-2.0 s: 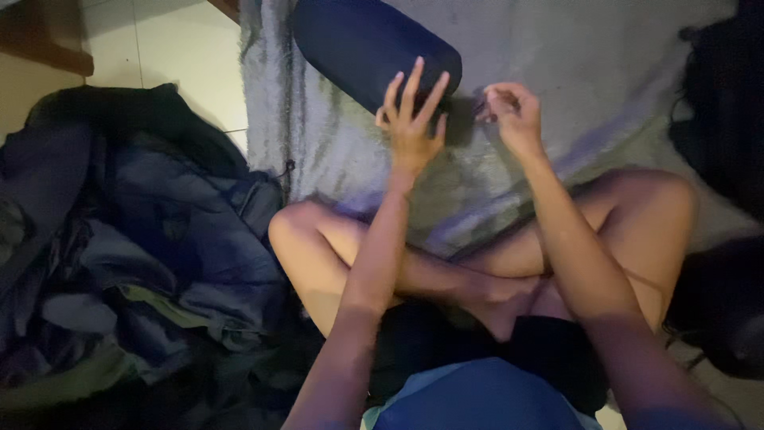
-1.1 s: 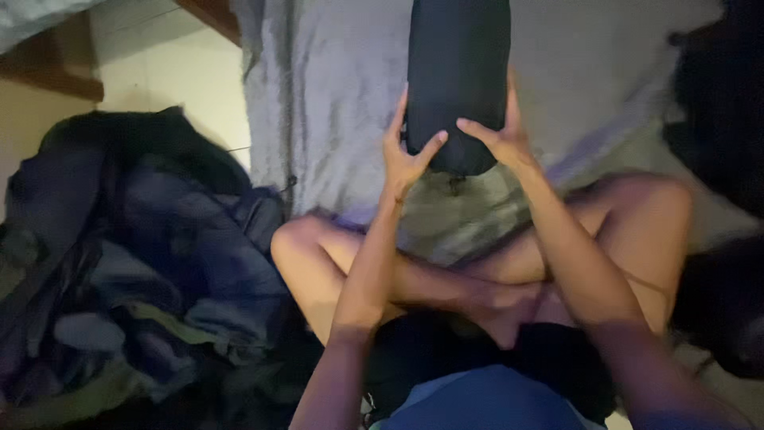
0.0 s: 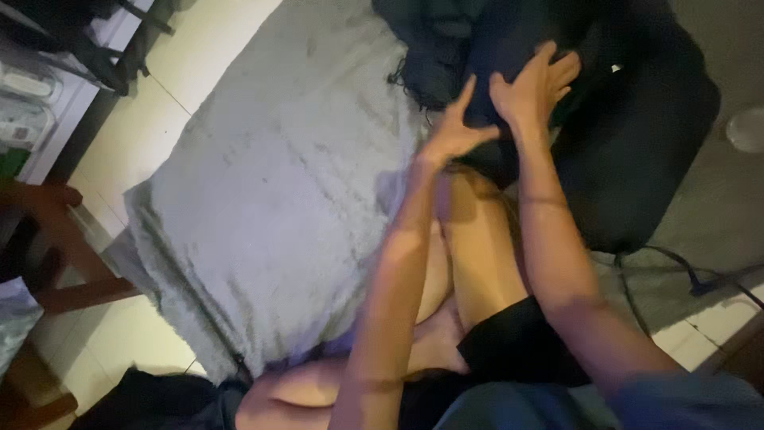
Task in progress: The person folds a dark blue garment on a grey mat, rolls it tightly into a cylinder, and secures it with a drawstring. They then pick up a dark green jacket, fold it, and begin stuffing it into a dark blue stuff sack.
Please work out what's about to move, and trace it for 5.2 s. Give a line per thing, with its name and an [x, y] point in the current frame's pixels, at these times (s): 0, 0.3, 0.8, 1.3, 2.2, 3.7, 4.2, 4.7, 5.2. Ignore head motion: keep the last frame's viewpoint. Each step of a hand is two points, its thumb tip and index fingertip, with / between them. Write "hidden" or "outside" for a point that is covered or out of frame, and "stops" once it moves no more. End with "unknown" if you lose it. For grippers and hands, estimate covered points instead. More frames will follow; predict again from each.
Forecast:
packed dark blue stuff sack: [507, 66] [539, 79] [553, 142] [537, 136] hidden hidden hidden hidden hidden
navy jacket with green lining: hidden hidden hidden hidden outside hidden hidden [244, 228] [207, 258]
left hand: [522, 130]/[489, 53] [537, 147]/[526, 82] [546, 177]/[538, 121] [406, 164]/[390, 144] outside unknown
right hand: [494, 72]/[543, 43] [483, 75]/[507, 53] [529, 110]/[542, 105] [492, 127]/[498, 98] [367, 231]/[345, 183] [303, 213]/[321, 204] [295, 187]/[317, 191] [342, 181]/[331, 145] [333, 218]/[318, 205]

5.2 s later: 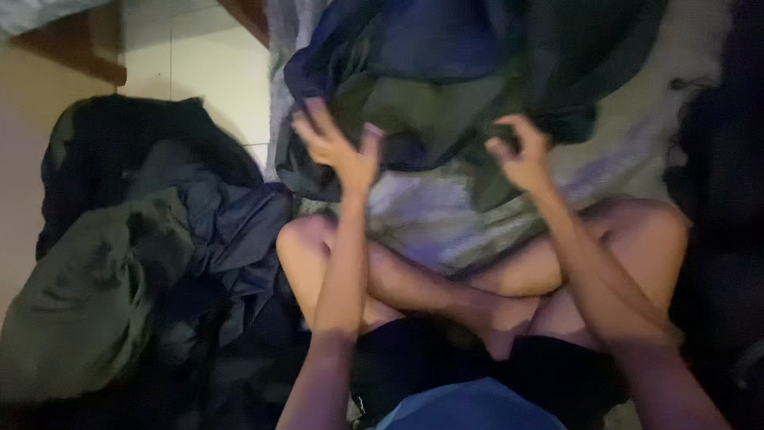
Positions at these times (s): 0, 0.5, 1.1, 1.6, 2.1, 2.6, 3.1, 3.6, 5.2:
navy jacket with green lining: [460, 84] [469, 87] [445, 67] [456, 92] [458, 93] [460, 95] [463, 101] [453, 97] [450, 90]
left hand: [378, 132]/[320, 102] [416, 155]/[434, 120] [214, 31]/outside [413, 169]/[405, 127] [456, 166]/[438, 113] [409, 170]/[420, 143] [384, 189]/[386, 129] [378, 159]/[370, 134] [412, 91]/[394, 79]
right hand: [489, 147]/[492, 124] [508, 130]/[577, 73] [645, 31]/outside [501, 172]/[488, 121] [500, 149]/[493, 106] [486, 156]/[494, 134] [475, 189]/[484, 149] [543, 128]/[549, 101] [607, 37]/outside

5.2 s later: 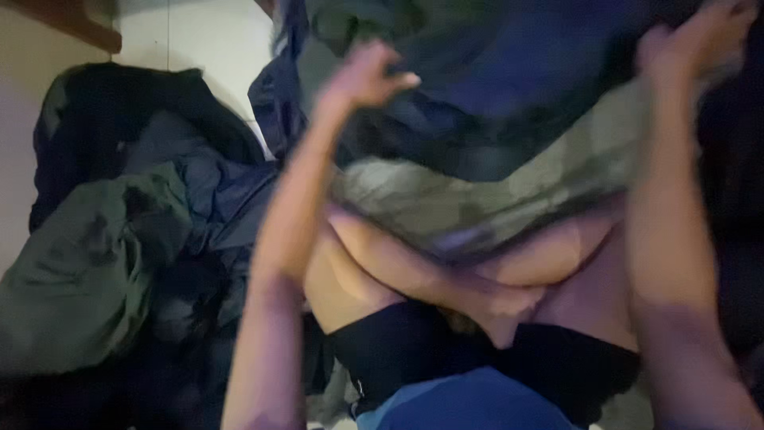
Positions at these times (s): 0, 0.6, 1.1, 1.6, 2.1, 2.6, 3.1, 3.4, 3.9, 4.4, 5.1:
navy jacket with green lining: [466, 72] [447, 73] [451, 76] [452, 77] [455, 79] [451, 79] [450, 79] [451, 76] [450, 53] [439, 47] [429, 59]
left hand: [427, 71]/[408, 58] [401, 119]/[391, 123] [469, 134]/[447, 139] [468, 143]/[458, 138] [465, 152]/[462, 141] [459, 146]/[460, 125] [463, 140]/[467, 129] [462, 131]/[462, 125] [461, 140]/[461, 137] [465, 162]/[463, 161] [468, 184]/[468, 175]
right hand: [635, 22]/outside [580, 103]/[625, 45] [478, 130]/[483, 138] [467, 142]/[462, 136] [467, 143]/[465, 148] [465, 151]/[459, 136] [465, 140]/[462, 138] [464, 142]/[461, 133] [457, 150]/[457, 152] [460, 176]/[452, 168] [463, 177]/[456, 180]

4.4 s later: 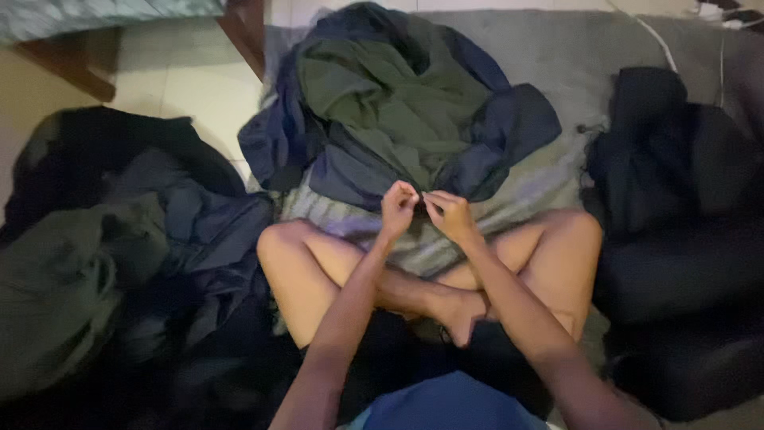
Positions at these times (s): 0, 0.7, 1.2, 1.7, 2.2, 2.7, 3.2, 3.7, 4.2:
navy jacket with green lining: [400, 107] [394, 113] [398, 118] [400, 120] [398, 120] [394, 115] [395, 117] [397, 118] [412, 119]
left hand: [423, 192]/[422, 191] [426, 208]/[426, 200] [428, 210]/[423, 213] [421, 217]/[411, 220] [427, 201]/[424, 201] [429, 199]/[428, 198] [423, 196]/[419, 192] [387, 134]/[359, 150] [461, 94]/[419, 32]
right hand: [420, 203]/[413, 197] [422, 201]/[417, 203] [423, 196]/[420, 203] [428, 191]/[425, 198] [422, 194]/[415, 192] [422, 193]/[425, 186] [418, 189]/[414, 194] [407, 184]/[408, 185] [404, 159]/[408, 142]

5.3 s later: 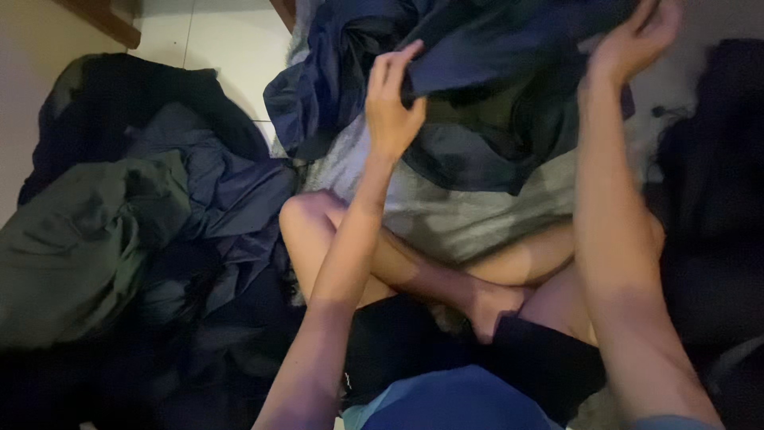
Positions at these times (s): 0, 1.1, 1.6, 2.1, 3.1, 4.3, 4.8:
navy jacket with green lining: [454, 78] [458, 90] [460, 89] [464, 88] [458, 93] [455, 102] [449, 98]
left hand: [420, 103]/[423, 47] [449, 151]/[456, 146] [457, 150]/[457, 136] [441, 152]/[443, 143] [465, 149]/[469, 134] [459, 145]/[462, 140] [464, 144]/[465, 141]
right hand: [641, 6]/outside [459, 153]/[462, 149] [458, 147]/[458, 148] [466, 147]/[469, 152] [466, 144]/[472, 149] [479, 140]/[481, 144] [491, 71]/[505, 64]

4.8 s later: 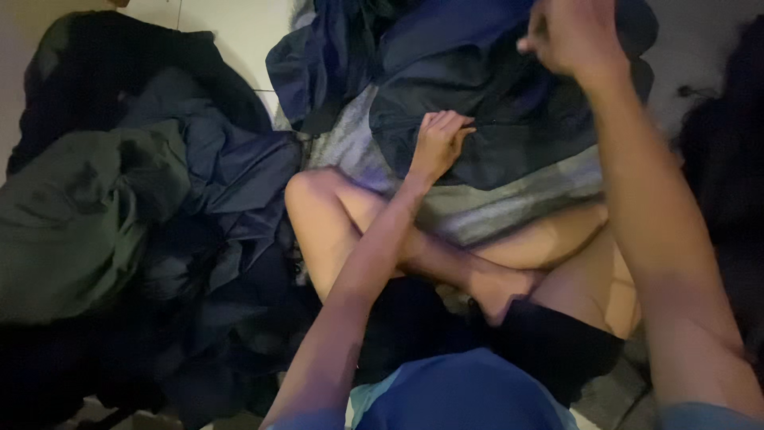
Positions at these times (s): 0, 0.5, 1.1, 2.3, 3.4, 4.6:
navy jacket with green lining: [466, 74] [468, 71] [461, 63] [462, 53] [455, 50] [451, 61]
left hand: [479, 124]/[480, 122] [480, 132]/[475, 127] [484, 134]/[479, 106] [482, 132]/[489, 133] [483, 134]/[497, 129] [499, 146]/[507, 126]
right hand: [513, 45]/[529, 37] [490, 13]/outside [487, 123]/[490, 125] [490, 133]/[492, 134] [501, 125]/[506, 129] [499, 134]/[507, 132]

